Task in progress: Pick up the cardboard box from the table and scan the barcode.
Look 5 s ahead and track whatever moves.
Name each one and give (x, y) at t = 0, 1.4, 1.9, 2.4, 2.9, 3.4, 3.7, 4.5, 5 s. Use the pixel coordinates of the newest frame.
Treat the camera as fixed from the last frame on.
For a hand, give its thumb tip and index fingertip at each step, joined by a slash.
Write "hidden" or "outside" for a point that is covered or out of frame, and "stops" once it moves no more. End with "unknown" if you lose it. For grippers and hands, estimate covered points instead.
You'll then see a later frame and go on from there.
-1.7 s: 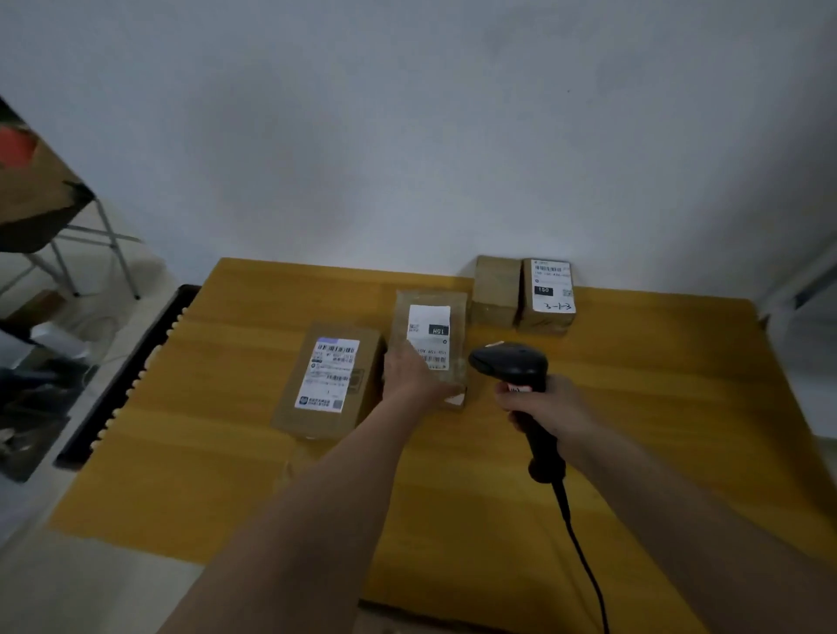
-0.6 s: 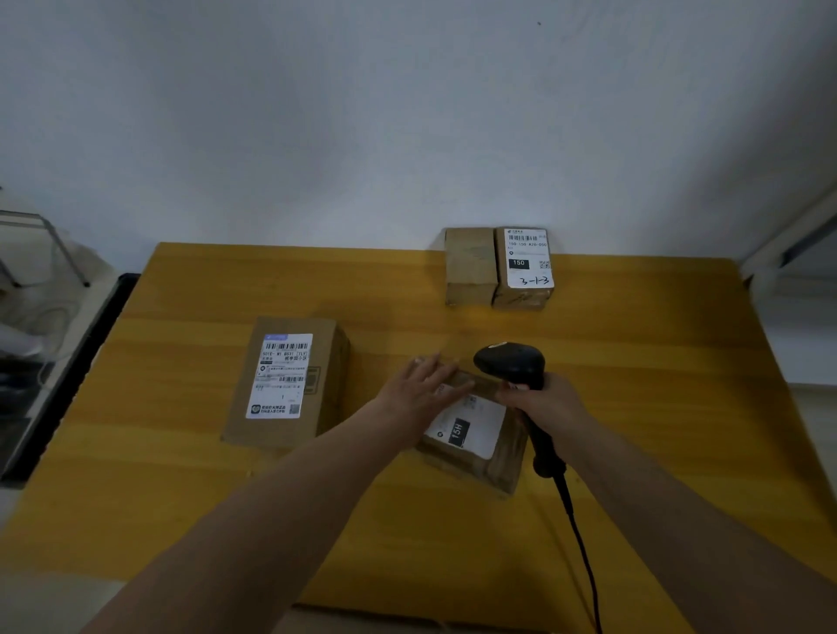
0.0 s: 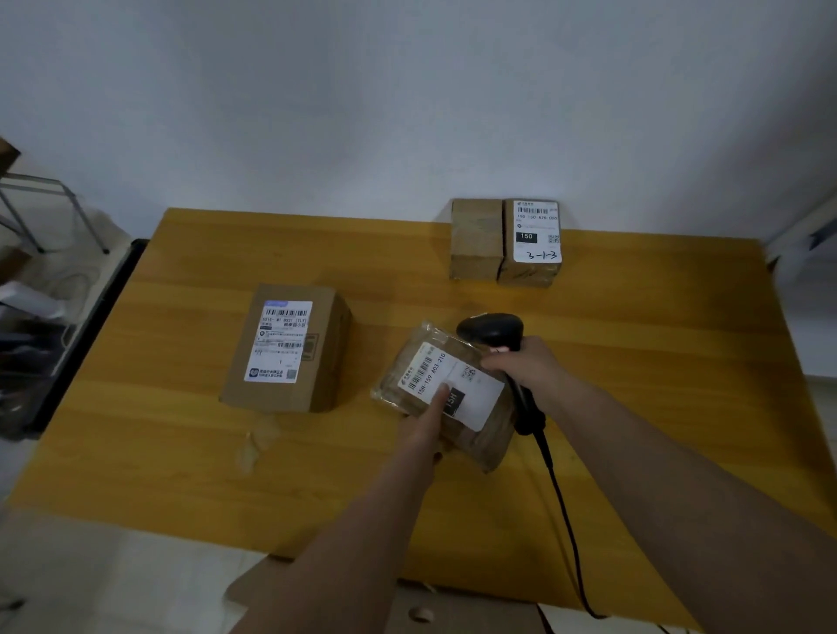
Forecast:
black handheld barcode scanner: (504, 350) (605, 315) (690, 319) outside outside hidden hidden hidden hidden
tape-wrapped cardboard box with 15H label: (449, 392) (504, 285) (552, 279) (751, 421) outside outside hidden hidden hidden
left hand: (455, 379)/(436, 407) (487, 333)/(468, 268) (539, 327)/(511, 260) (737, 487)/(681, 358) outside unknown
right hand: (484, 368)/(485, 360) (562, 329)/(565, 322) (632, 327)/(647, 326) outside outside unknown

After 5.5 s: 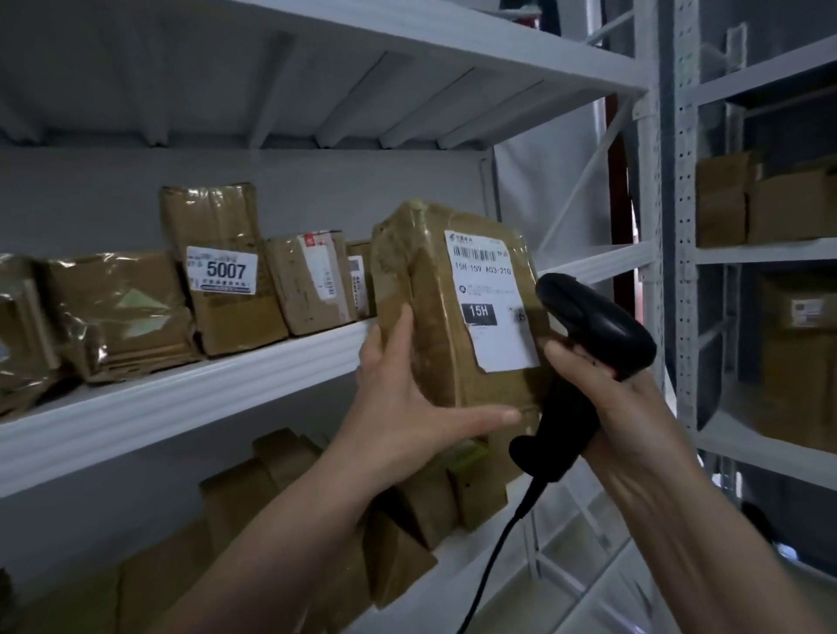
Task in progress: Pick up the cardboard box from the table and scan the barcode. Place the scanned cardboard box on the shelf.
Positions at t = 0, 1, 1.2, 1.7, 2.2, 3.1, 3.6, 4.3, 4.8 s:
black handheld barcode scanner: (588, 356) (519, 244) (511, 255) (498, 267) (470, 329) outside hidden hidden hidden
tape-wrapped cardboard box with 15H label: (464, 314) (457, 247) (449, 248) (437, 251) (439, 241) hidden hidden hidden hidden
left hand: (523, 422)/(414, 295) (484, 230)/(446, 186) (470, 225)/(446, 183) (452, 225)/(425, 187) (408, 282)/(395, 253) outside unknown
right hand: (543, 354)/(545, 337) (490, 239)/(494, 238) (482, 250)/(482, 254) (472, 261)/(476, 266) (440, 333)/(444, 322) outside unknown

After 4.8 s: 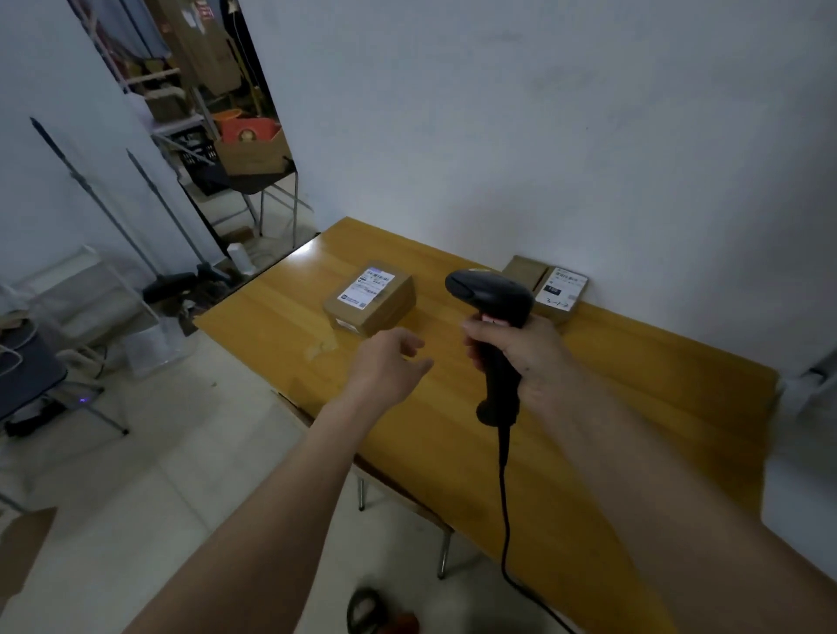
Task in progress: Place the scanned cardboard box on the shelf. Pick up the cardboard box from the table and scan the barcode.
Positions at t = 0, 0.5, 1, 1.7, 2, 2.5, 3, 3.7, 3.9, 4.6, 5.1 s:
black handheld barcode scanner: (497, 322) (435, 280) (409, 283) (460, 307) (474, 324) (480, 319) (480, 315) (471, 331) (471, 334) (503, 335) (514, 351)
cardboard box with blue-marked white label: (370, 299) (370, 299) (373, 297) (435, 329) (451, 347) (453, 349) (454, 342) (461, 341) (461, 341) (461, 343) (468, 358)
left hand: (432, 353)/(422, 340) (390, 322)/(372, 297) (376, 322)/(349, 276) (439, 346)/(406, 297) (449, 348)/(415, 317) (428, 349)/(420, 295) (425, 323)/(429, 285) (437, 319)/(440, 276) (440, 318)/(442, 276) (440, 328)/(445, 282) (448, 361)/(438, 342)
right hand: (459, 329)/(463, 328) (409, 283)/(414, 283) (387, 288)/(392, 288) (439, 304)/(444, 306) (451, 317)/(460, 321) (460, 315)/(463, 319) (460, 316)/(462, 318) (452, 335)/(452, 331) (453, 337)/(452, 332) (482, 326)/(489, 326) (491, 342)/(496, 347)

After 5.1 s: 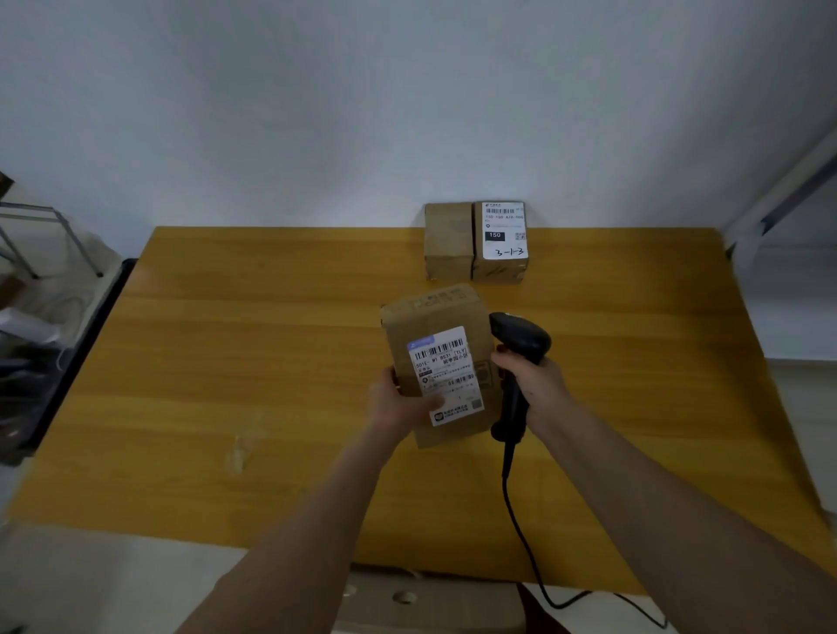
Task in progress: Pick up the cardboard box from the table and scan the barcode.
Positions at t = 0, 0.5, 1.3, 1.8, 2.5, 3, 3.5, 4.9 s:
black handheld barcode scanner: (519, 358) (623, 363) outside hidden hidden hidden hidden hidden
cardboard box with blue-marked white label: (441, 366) (519, 358) outside outside hidden hidden hidden hidden
left hand: (441, 405)/(407, 377) (533, 406)/(469, 350) outside/(780, 573) unknown
right hand: (487, 359)/(490, 358) (579, 356)/(582, 354) outside unknown

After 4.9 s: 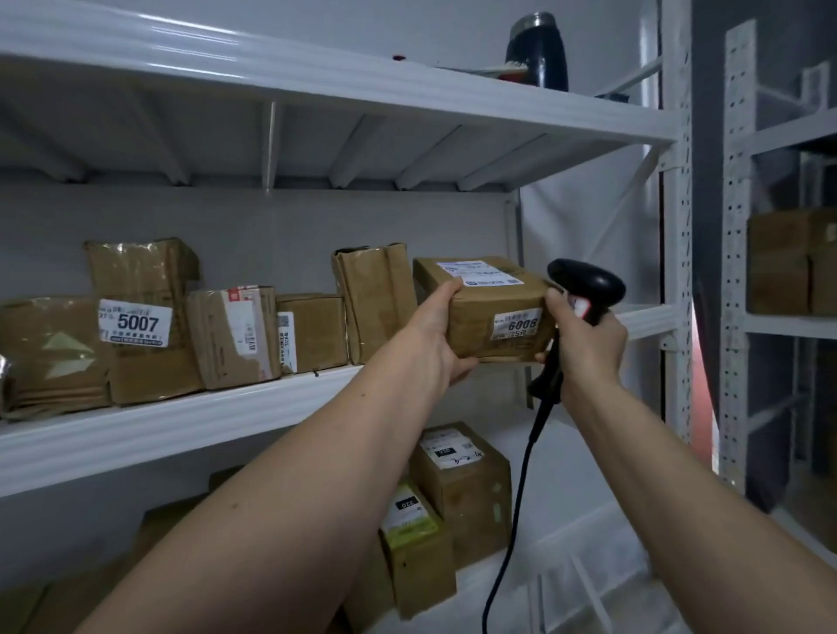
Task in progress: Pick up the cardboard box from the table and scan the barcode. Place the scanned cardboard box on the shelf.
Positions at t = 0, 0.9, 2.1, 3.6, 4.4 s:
black handheld barcode scanner: (578, 309) (540, 308) outside outside outside
left hand: (477, 278)/(475, 311) (444, 348)/(446, 350) unknown
right hand: (550, 291)/(561, 294) (515, 296)/(525, 299) outside unknown

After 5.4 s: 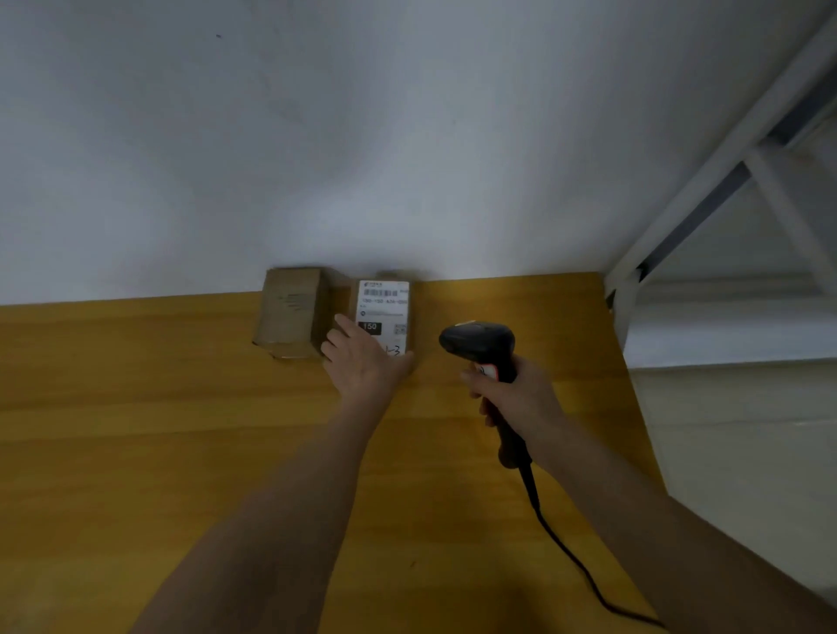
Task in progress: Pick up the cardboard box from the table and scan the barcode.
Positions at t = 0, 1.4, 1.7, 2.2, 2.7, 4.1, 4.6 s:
black handheld barcode scanner: (492, 367) (515, 430) (515, 438) (501, 467) (507, 469) outside hidden
small cardboard box labelled 3-1-3: (382, 316) (456, 447) (434, 413) (421, 413) (421, 417) outside outside
left hand: (412, 353)/(335, 315) (453, 512)/(422, 390) (442, 475)/(389, 370) (442, 469)/(375, 375) (443, 472)/(376, 380) outside unknown
right hand: (462, 374)/(466, 371) (485, 432)/(486, 421) (485, 445)/(489, 445) (479, 491)/(493, 518) (487, 495)/(500, 522) outside unknown

